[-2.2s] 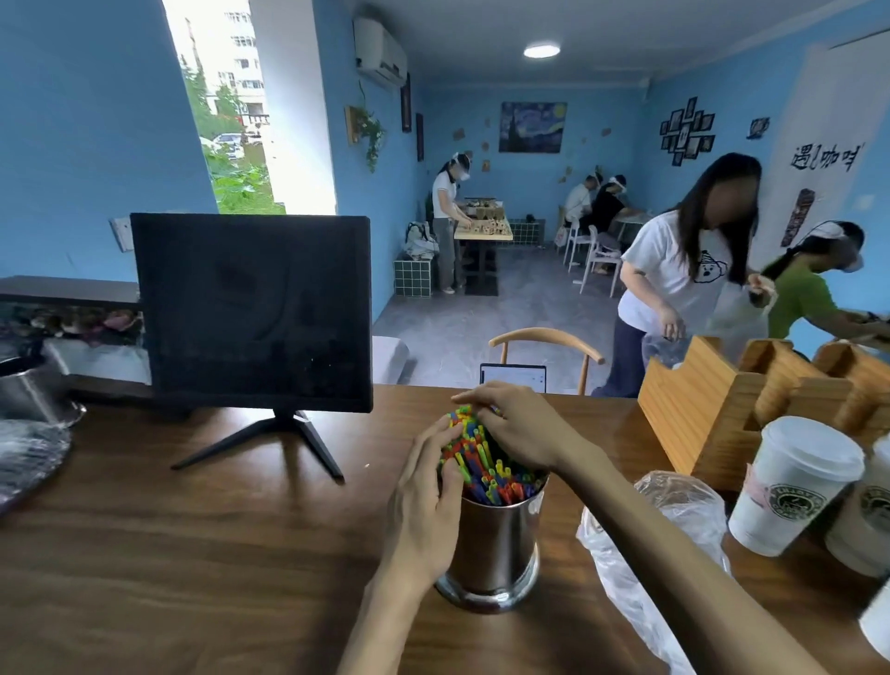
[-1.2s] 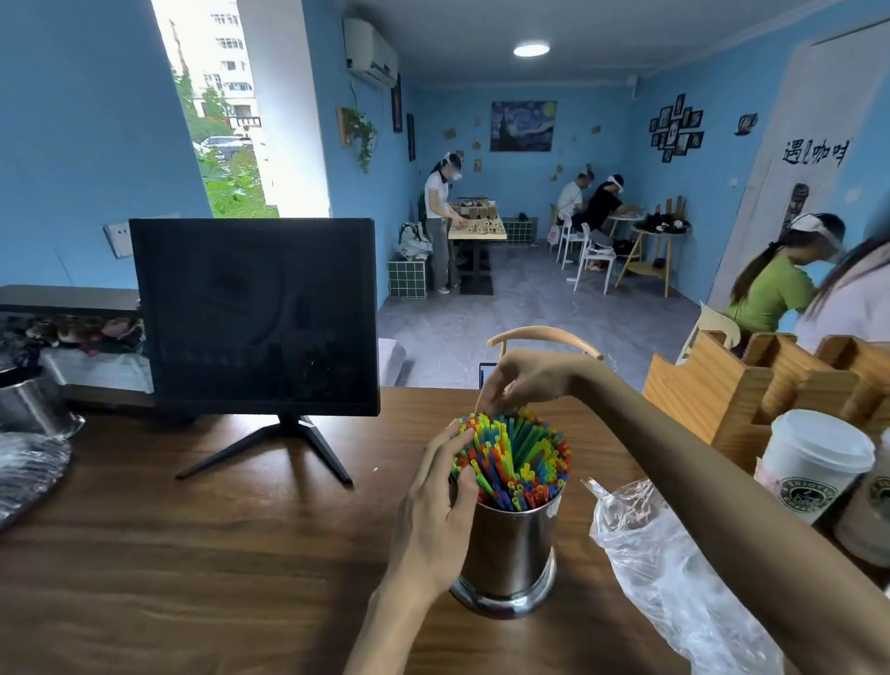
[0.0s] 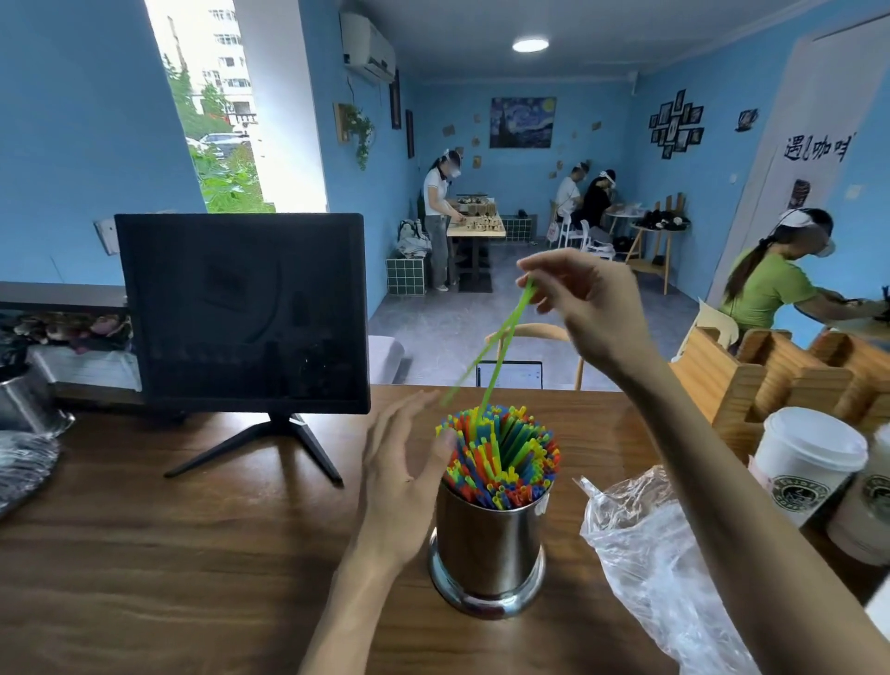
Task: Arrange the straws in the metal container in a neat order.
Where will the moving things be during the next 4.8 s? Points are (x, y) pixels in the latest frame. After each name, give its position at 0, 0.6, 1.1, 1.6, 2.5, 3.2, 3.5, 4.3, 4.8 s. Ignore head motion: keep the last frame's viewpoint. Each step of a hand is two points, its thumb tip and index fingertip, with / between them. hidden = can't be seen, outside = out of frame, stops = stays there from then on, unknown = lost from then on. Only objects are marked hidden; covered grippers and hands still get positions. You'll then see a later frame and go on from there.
pair of green straws: (499, 342) (435, 376) (473, 361) (494, 411) hidden hidden hidden hidden hidden
left hand: (445, 427)/(444, 400) (441, 346)/(465, 357) (490, 336)/(487, 387) (533, 435)/(511, 424) (430, 399)/(448, 385) (448, 424)/(448, 426) (440, 430)/(450, 427) (478, 394)/(476, 400) (479, 347)/(479, 355)
right hand: (534, 275)/(522, 265) (537, 369)/(526, 362) (537, 371)/(521, 368) (517, 366)/(508, 336) (483, 423)/(475, 427) (509, 408)/(495, 402) (524, 411)/(505, 406) (528, 412)/(504, 414) (525, 410)/(503, 414)

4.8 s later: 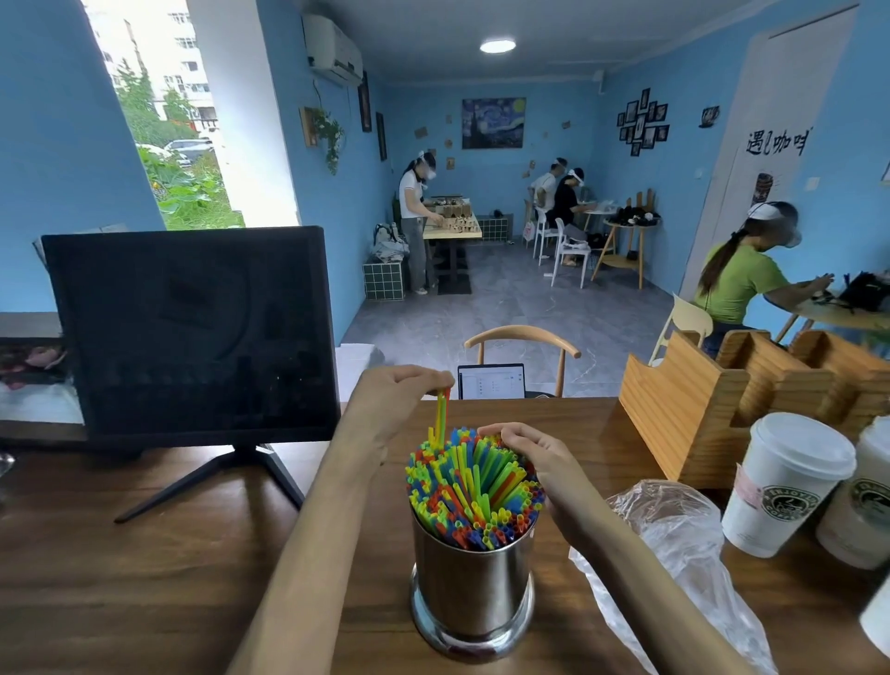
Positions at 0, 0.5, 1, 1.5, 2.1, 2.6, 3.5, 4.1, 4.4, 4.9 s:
pair of orange and yellow straws: (441, 419) (453, 362) (500, 343) (535, 361) (508, 397) hidden hidden hidden hidden hidden
left hand: (451, 370)/(451, 378) (458, 283)/(461, 279) (444, 335)/(458, 332) (483, 448)/(454, 392) (467, 451)/(453, 420) (456, 448)/(453, 425) (454, 446)/(463, 437) (438, 453)/(442, 423) (422, 455)/(434, 428) (419, 460)/(427, 433)
right hand: (504, 433)/(481, 439) (499, 429)/(481, 428) (567, 335)/(507, 354) (526, 346)/(517, 343) (493, 404)/(537, 291) (496, 423)/(491, 426) (529, 477)/(532, 479) (503, 446)/(500, 437) (502, 438)/(490, 432) (499, 447)/(487, 439)

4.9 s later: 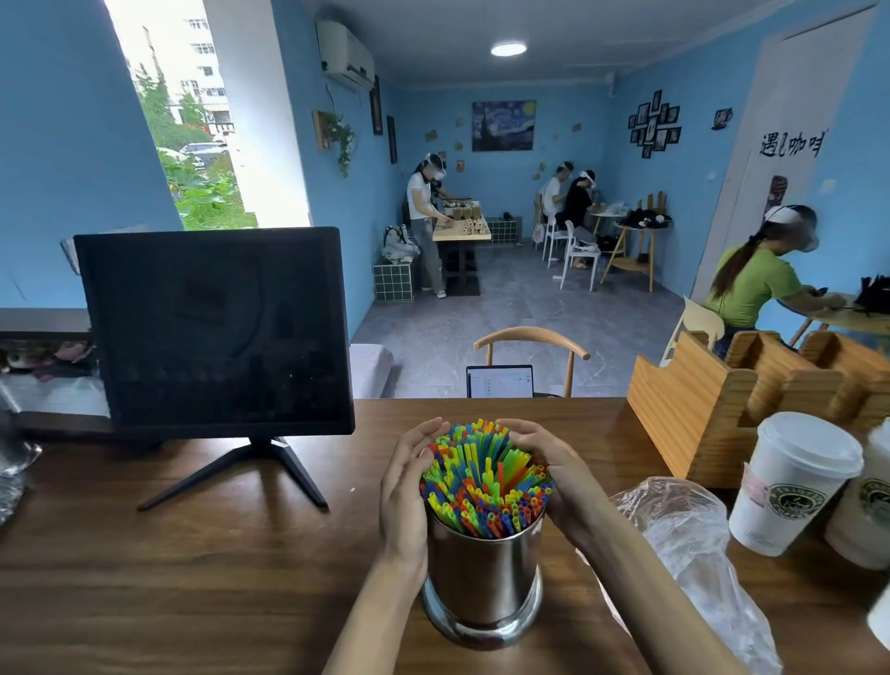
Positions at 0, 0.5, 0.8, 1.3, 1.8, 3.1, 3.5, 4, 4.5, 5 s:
red-orange straw: hidden hidden hidden hidden hidden (535, 353) (449, 393) (464, 416) hidden hidden
left hand: (431, 452)/(439, 427) (432, 454)/(441, 433) (432, 454)/(442, 434) (430, 456)/(440, 436) (431, 453)/(441, 435) (483, 411)/(492, 384) (417, 390)/(425, 366) (464, 404)/(452, 346) (482, 461)/(482, 459) (453, 438)/(443, 401)
right hand: (509, 441)/(497, 433) (496, 432)/(513, 439) (489, 421)/(489, 446) (474, 465)/(452, 440) (466, 455)/(482, 455) (611, 296)/(610, 275) (546, 380)/(543, 365) (479, 455)/(470, 448) (501, 441)/(487, 421) (493, 436)/(482, 407)

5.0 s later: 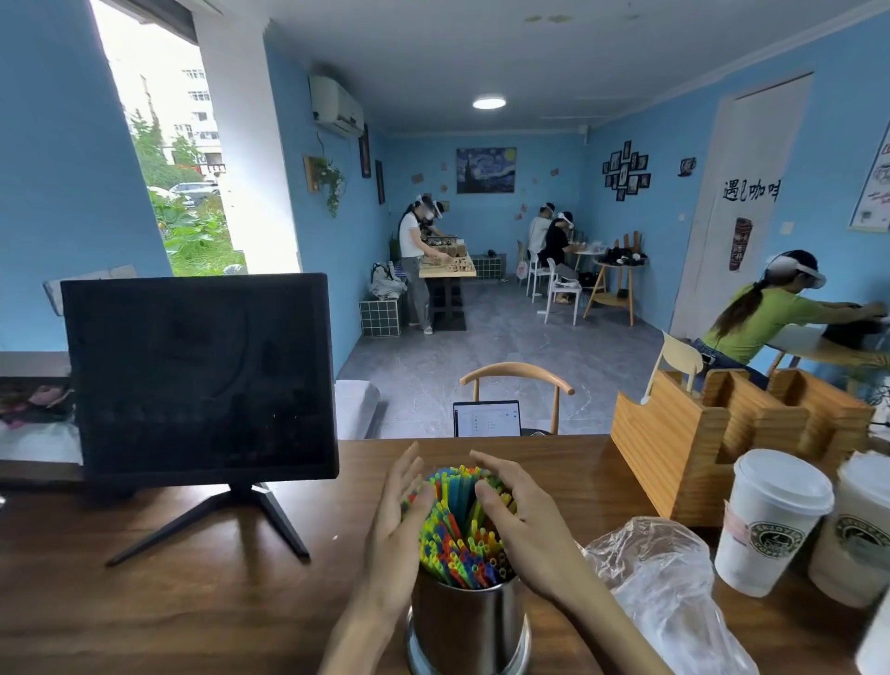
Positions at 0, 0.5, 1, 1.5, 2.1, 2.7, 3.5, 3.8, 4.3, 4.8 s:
metal straw container: (469, 625) (469, 625) (469, 625) (469, 625) (469, 625) (469, 625) (469, 625) (469, 625) (463, 564) (459, 523)
bunch of colorful straws: (463, 526) (466, 527) (464, 523) (462, 525) (459, 527) (460, 526) (479, 526) (478, 527) (463, 481) (452, 448)
left hand: (438, 483)/(428, 444) (434, 485)/(444, 466) (441, 468)/(447, 450) (422, 478)/(440, 469) (448, 457)/(446, 454) (441, 457)/(440, 459) (498, 500)/(488, 447) (488, 495)/(482, 443) unknown
right hand: (477, 480)/(466, 450) (501, 470)/(479, 459) (485, 471)/(474, 450) (489, 479)/(476, 470) (480, 484)/(472, 487) (481, 482)/(471, 489) (495, 476)/(478, 458) (488, 476)/(474, 450) unknown

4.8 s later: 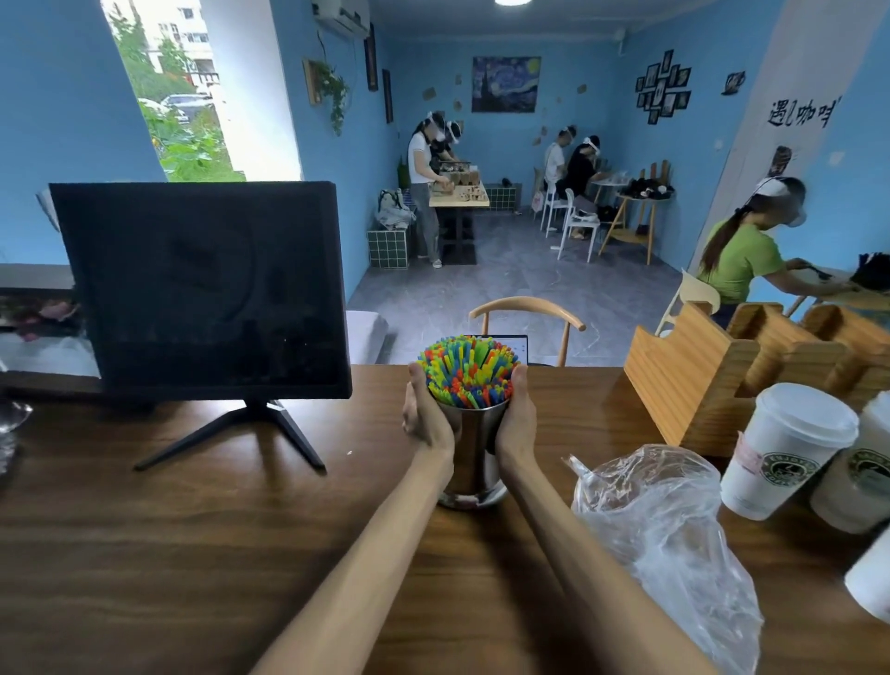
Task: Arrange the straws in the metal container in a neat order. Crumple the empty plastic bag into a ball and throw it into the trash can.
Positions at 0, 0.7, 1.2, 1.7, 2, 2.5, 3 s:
clear plastic bag: (665, 550) (665, 550) (677, 568) (627, 577) (630, 587) (650, 524) (632, 523)
left hand: (415, 362)/(437, 368) (543, 459)/(536, 480) (664, 544)/(629, 574) (600, 529)/(590, 505) (557, 534)/(568, 519) (536, 503)/(551, 500) (570, 542)/(544, 534)
right hand: (513, 366)/(485, 374) (635, 393)/(632, 368) (729, 529)/(735, 492) (637, 580)/(637, 568) (657, 581)/(666, 584) (697, 562)/(700, 561) (662, 587)/(657, 579)

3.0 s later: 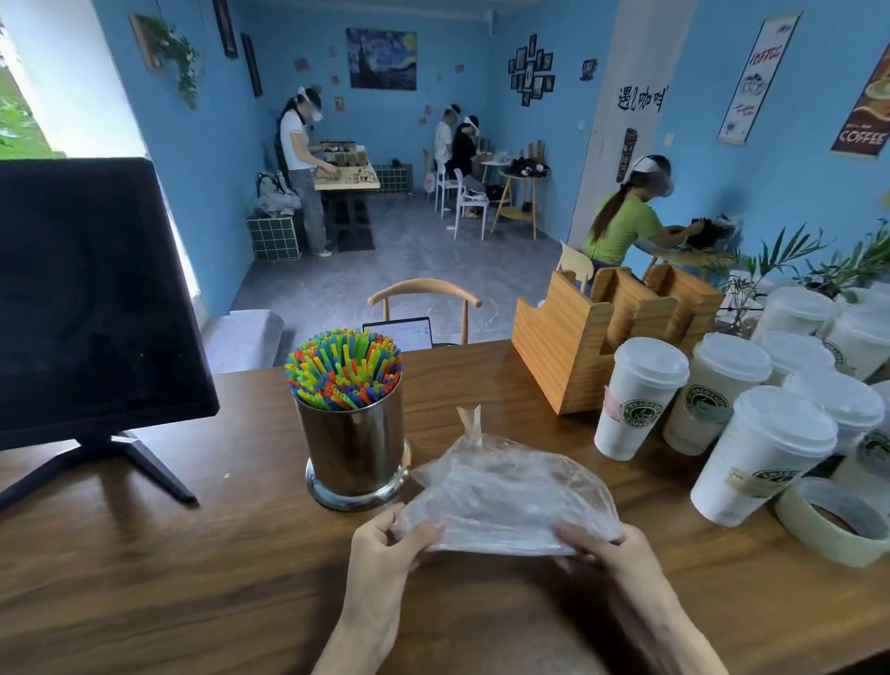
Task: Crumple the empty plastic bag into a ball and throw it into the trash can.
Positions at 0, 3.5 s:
clear plastic bag: (506, 498) outside
left hand: (459, 525)/(437, 521) outside
right hand: (546, 545)/(544, 538) outside

